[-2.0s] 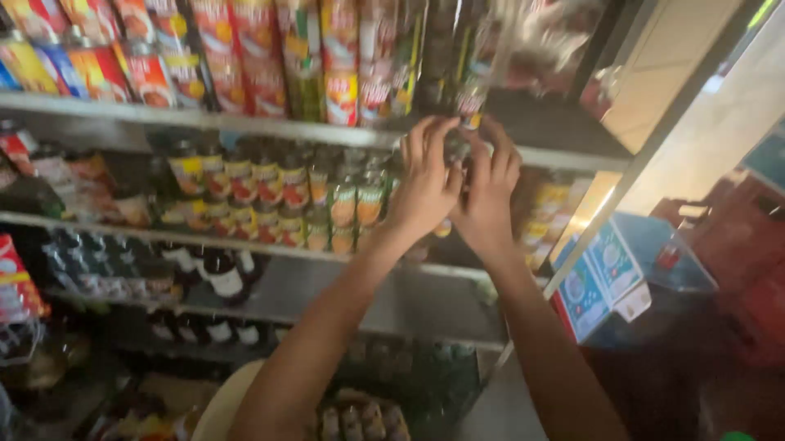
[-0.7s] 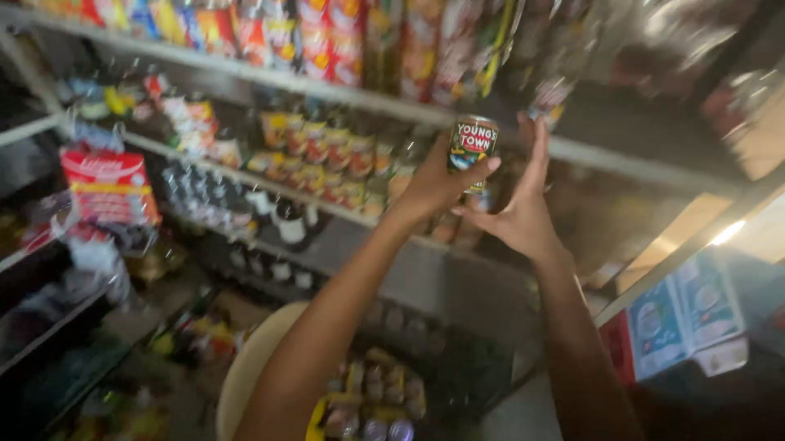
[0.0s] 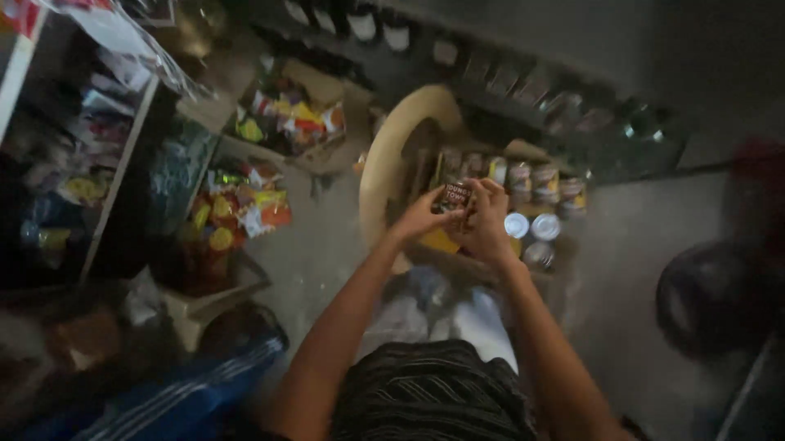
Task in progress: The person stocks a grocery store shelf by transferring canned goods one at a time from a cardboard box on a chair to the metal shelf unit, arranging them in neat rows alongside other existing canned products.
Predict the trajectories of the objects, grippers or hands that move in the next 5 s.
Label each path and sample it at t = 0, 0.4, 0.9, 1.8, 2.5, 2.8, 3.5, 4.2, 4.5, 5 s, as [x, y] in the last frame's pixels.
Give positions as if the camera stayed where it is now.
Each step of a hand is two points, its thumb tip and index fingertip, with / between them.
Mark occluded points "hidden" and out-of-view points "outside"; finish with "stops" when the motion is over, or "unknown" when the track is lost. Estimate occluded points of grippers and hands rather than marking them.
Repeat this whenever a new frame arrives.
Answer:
Young's Town sardine can: [455, 198] [431, 200] [421, 188] [436, 197] stops
Young's Town sardine can: hidden hidden hidden hidden hidden hidden hidden [488, 222] [464, 221] [459, 203]
left hand: [462, 211]/[449, 184] [438, 215]/[423, 185] [421, 204]/[408, 183] [434, 206]/[434, 184] unknown
right hand: [450, 226]/[467, 178] [435, 212]/[442, 183] [424, 224]/[426, 193] [434, 209]/[451, 176] unknown

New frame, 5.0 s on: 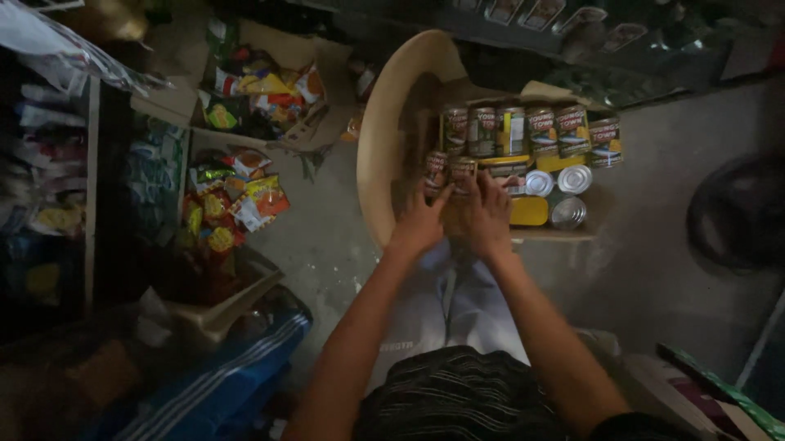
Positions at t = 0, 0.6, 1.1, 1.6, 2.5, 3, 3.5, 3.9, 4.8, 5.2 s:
Young's Town sardine can: [462, 178] hidden hidden hidden hidden hidden hidden hidden hidden [435, 185]
Young's Town sardine can: hidden hidden hidden hidden hidden hidden hidden hidden [561, 134] [503, 192]
left hand: [438, 222]/[449, 185] [714, 41]/outside unknown
right hand: [456, 213]/[470, 173] [762, 28]/outside unknown

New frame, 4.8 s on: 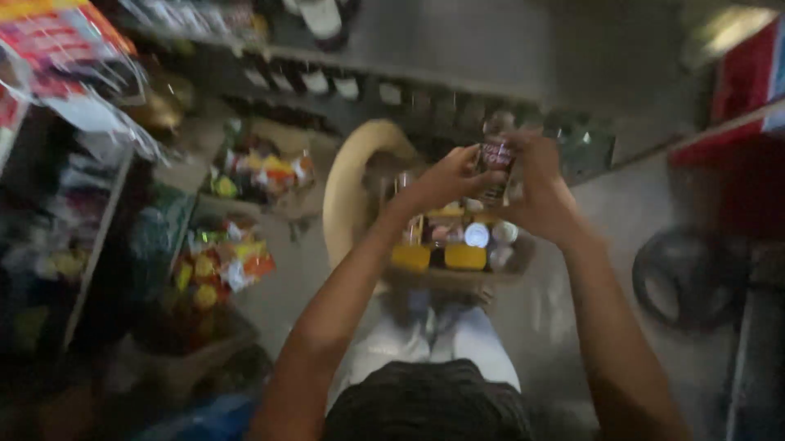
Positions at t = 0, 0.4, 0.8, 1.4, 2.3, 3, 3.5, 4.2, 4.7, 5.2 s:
Young's Town sardine can: [494, 168] [472, 222] [485, 219] hidden hidden hidden hidden [472, 218] stops
Young's Town sardine can: hidden hidden hidden hidden hidden hidden hidden [516, 228] [491, 228] hidden
left hand: [499, 180]/[503, 158] [436, 248]/[438, 218] [473, 253]/[487, 228] [487, 232]/[487, 199] unknown
right hand: [484, 202]/[508, 135] [474, 249]/[476, 202] [491, 238]/[492, 205] [496, 222]/[499, 193] unknown

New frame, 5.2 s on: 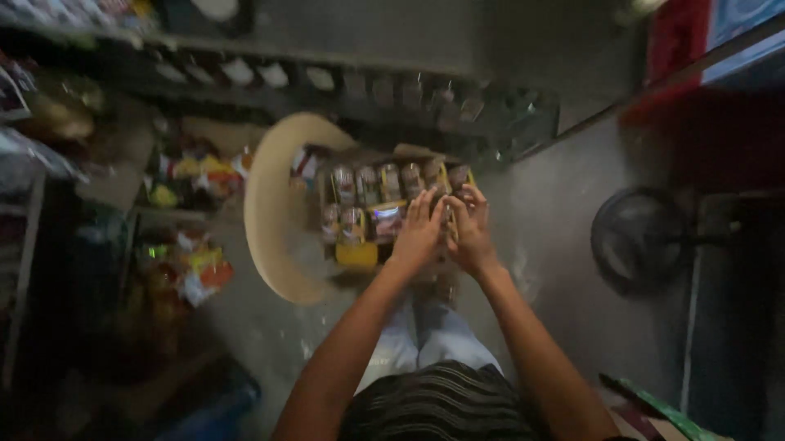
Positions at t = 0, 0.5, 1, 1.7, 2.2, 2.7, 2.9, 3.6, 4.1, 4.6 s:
green Young's Town sardine can: hidden hidden hidden hidden outside [465, 232] [473, 234] [455, 225] hidden hidden
left hand: [440, 230]/[443, 195] outside unknown
right hand: [451, 225]/[448, 197] outside outside unknown

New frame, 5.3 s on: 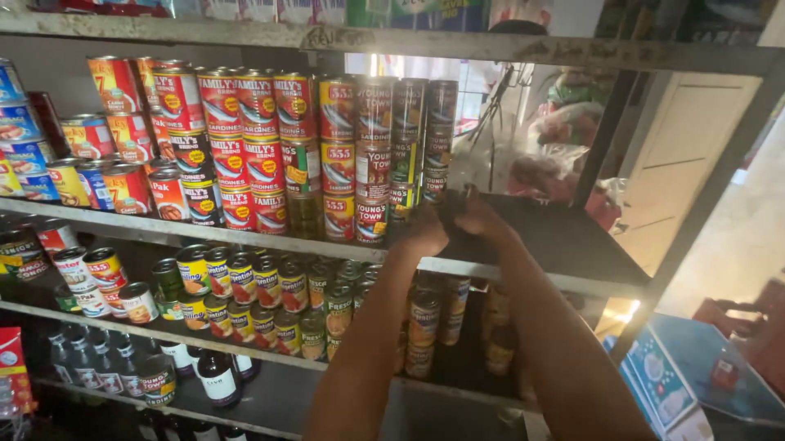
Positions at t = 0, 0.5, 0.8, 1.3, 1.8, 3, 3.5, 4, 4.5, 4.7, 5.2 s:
Young's Town sardine can: [442, 103] [437, 101] [439, 107] [466, 108] [465, 111] outside outside outside outside outside outside
Young's Town sardine can: [438, 147] [431, 145] [435, 155] [459, 160] [461, 166] hidden hidden hidden hidden hidden hidden
Young's Town sardine can: [433, 186] [427, 185] [432, 198] [454, 209] [465, 215] stops
left hand: [439, 229]/[430, 207] [421, 220]/[412, 188] [434, 208]/[413, 179] [429, 199]/[418, 175] [469, 120]/[433, 97] outside outside outside outside outside outside
right hand: [456, 219]/[445, 202] [423, 192]/[433, 172] [431, 204]/[428, 177] [452, 217]/[443, 195] [470, 221]/[475, 176] outside/[348, 427] outside outside outside outside outside

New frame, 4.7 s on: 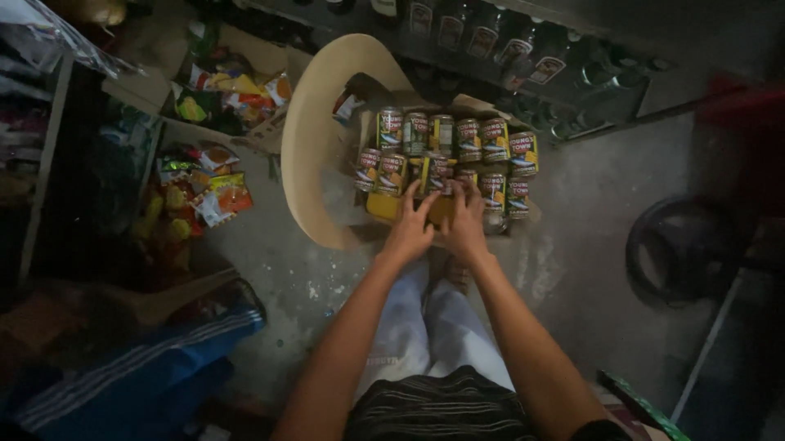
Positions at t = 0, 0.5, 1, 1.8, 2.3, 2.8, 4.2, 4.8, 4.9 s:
Young's Town sardine can: [439, 174] [455, 182] hidden hidden hidden hidden [464, 174] hidden hidden
Young's Town sardine can: hidden hidden hidden hidden hidden outside [485, 181] hidden hidden
left hand: [431, 224]/[437, 189] [447, 205]/[445, 168] outside unknown
right hand: [444, 217]/[457, 179] [453, 211]/[469, 170] outside unknown

